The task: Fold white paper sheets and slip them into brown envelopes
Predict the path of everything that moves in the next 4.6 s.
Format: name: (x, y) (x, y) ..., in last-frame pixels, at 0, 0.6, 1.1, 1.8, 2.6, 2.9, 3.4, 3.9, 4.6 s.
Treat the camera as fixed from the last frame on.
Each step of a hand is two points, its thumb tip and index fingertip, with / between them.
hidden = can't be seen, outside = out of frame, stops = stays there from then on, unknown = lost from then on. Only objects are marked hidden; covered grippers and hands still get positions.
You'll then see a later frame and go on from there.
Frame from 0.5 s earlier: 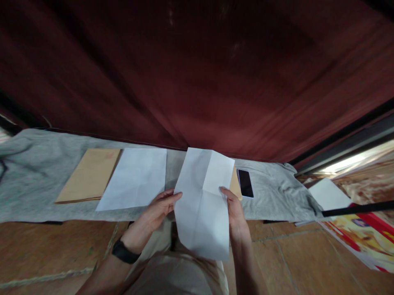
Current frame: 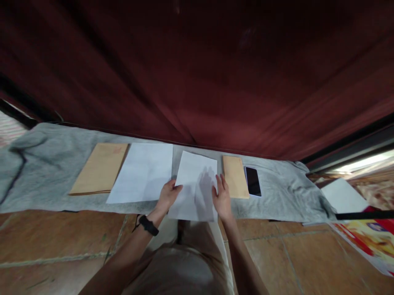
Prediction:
white paper sheet: (195, 185) (196, 187) (200, 177) stops
left hand: (184, 186)/(182, 186) (178, 198)/(173, 182) (182, 187)/(181, 180) (211, 193)/(212, 182) (202, 171)/(205, 164) (202, 176)/(204, 165) (197, 169)/(199, 160) (195, 164)/(195, 156) (200, 193)/(200, 180)
right hand: (214, 187)/(215, 176) (213, 208)/(210, 195) (212, 210)/(207, 198) (214, 211)/(208, 199) (212, 211)/(207, 199) (206, 186)/(204, 175) (199, 167)/(199, 160) (206, 165)/(209, 158) (204, 170)/(207, 162)

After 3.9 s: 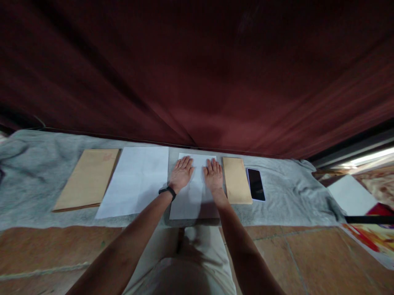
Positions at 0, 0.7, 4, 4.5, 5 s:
left hand: (193, 168)/(193, 160) (199, 201)/(199, 187) (201, 221)/(202, 201) (193, 214)/(195, 197) (205, 175)/(205, 163)

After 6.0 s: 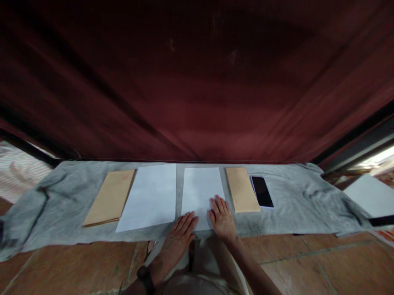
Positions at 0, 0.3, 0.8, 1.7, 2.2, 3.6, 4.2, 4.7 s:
left hand: (191, 233)/(198, 219) (192, 231)/(198, 220) (188, 231)/(194, 231) (184, 219)/(185, 219) (185, 205)/(181, 211) (187, 189)/(184, 188) (187, 184)/(185, 183) (187, 184)/(184, 184)
right hand: (212, 213)/(212, 200) (214, 228)/(211, 214) (223, 229)/(215, 222) (226, 218)/(224, 222) (224, 208)/(224, 207) (221, 190)/(223, 192) (221, 185)/(223, 186) (220, 185)/(224, 181)

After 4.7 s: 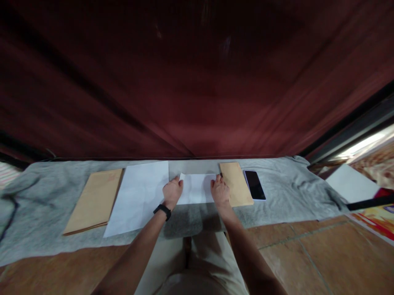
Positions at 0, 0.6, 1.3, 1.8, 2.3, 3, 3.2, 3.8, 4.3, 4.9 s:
left hand: (181, 182)/(178, 182) (181, 181)/(178, 181) (198, 192)/(197, 183) (196, 193)/(197, 182) (198, 187)/(197, 178) (191, 188)/(186, 179) (192, 188)/(186, 179) (198, 187)/(196, 177) (193, 185)/(186, 176) (193, 186)/(188, 176)
right hand: (215, 181)/(218, 177) (201, 194)/(205, 184) (202, 194)/(204, 184) (201, 186)/(201, 178) (203, 186)/(205, 177) (202, 185)/(205, 177) (196, 186)/(196, 178) (202, 187)/(203, 178) stops

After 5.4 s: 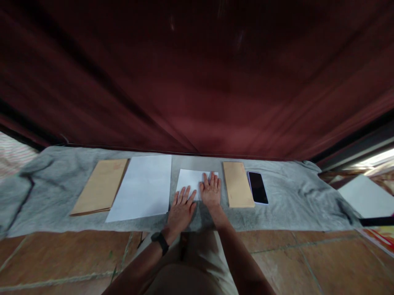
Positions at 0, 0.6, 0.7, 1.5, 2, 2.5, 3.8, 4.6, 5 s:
left hand: (194, 204)/(196, 192) (203, 189)/(202, 181) (202, 187)/(202, 178) (194, 189)/(191, 178) (195, 192)/(191, 180) (196, 192)/(192, 180) (204, 195)/(205, 184) (199, 189)/(197, 179) (194, 194)/(195, 183)
right hand: (202, 184)/(205, 175) (203, 185)/(205, 175) (204, 185)/(205, 175) (203, 184)/(205, 175) (205, 194)/(209, 183) (205, 212)/(211, 199) (204, 204)/(205, 192) (208, 176)/(208, 170) (210, 176)/(209, 178)

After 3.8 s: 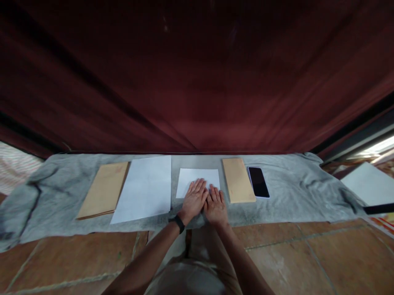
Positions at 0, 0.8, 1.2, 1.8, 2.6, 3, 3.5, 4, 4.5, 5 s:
white paper sheet: (198, 183) (198, 183) (198, 187) (198, 188) (197, 188) (197, 188) (197, 188) (197, 188) (196, 189) (205, 169)
left hand: (204, 192)/(205, 182) (199, 187)/(197, 177) (195, 192)/(195, 182) (204, 196)/(205, 186) (193, 191)/(190, 179) (202, 183)/(204, 174) (194, 181)/(190, 172) (191, 207)/(188, 195) (189, 190)/(189, 188) (189, 180)/(192, 180)
right hand: (205, 201)/(206, 190) (208, 174)/(207, 168) (210, 174)/(209, 175) (214, 188)/(212, 189) (203, 194)/(204, 183) (205, 193)/(205, 183) (205, 192)/(206, 182) (206, 193)/(206, 182) (205, 193)/(204, 183) (217, 190)/(213, 182)

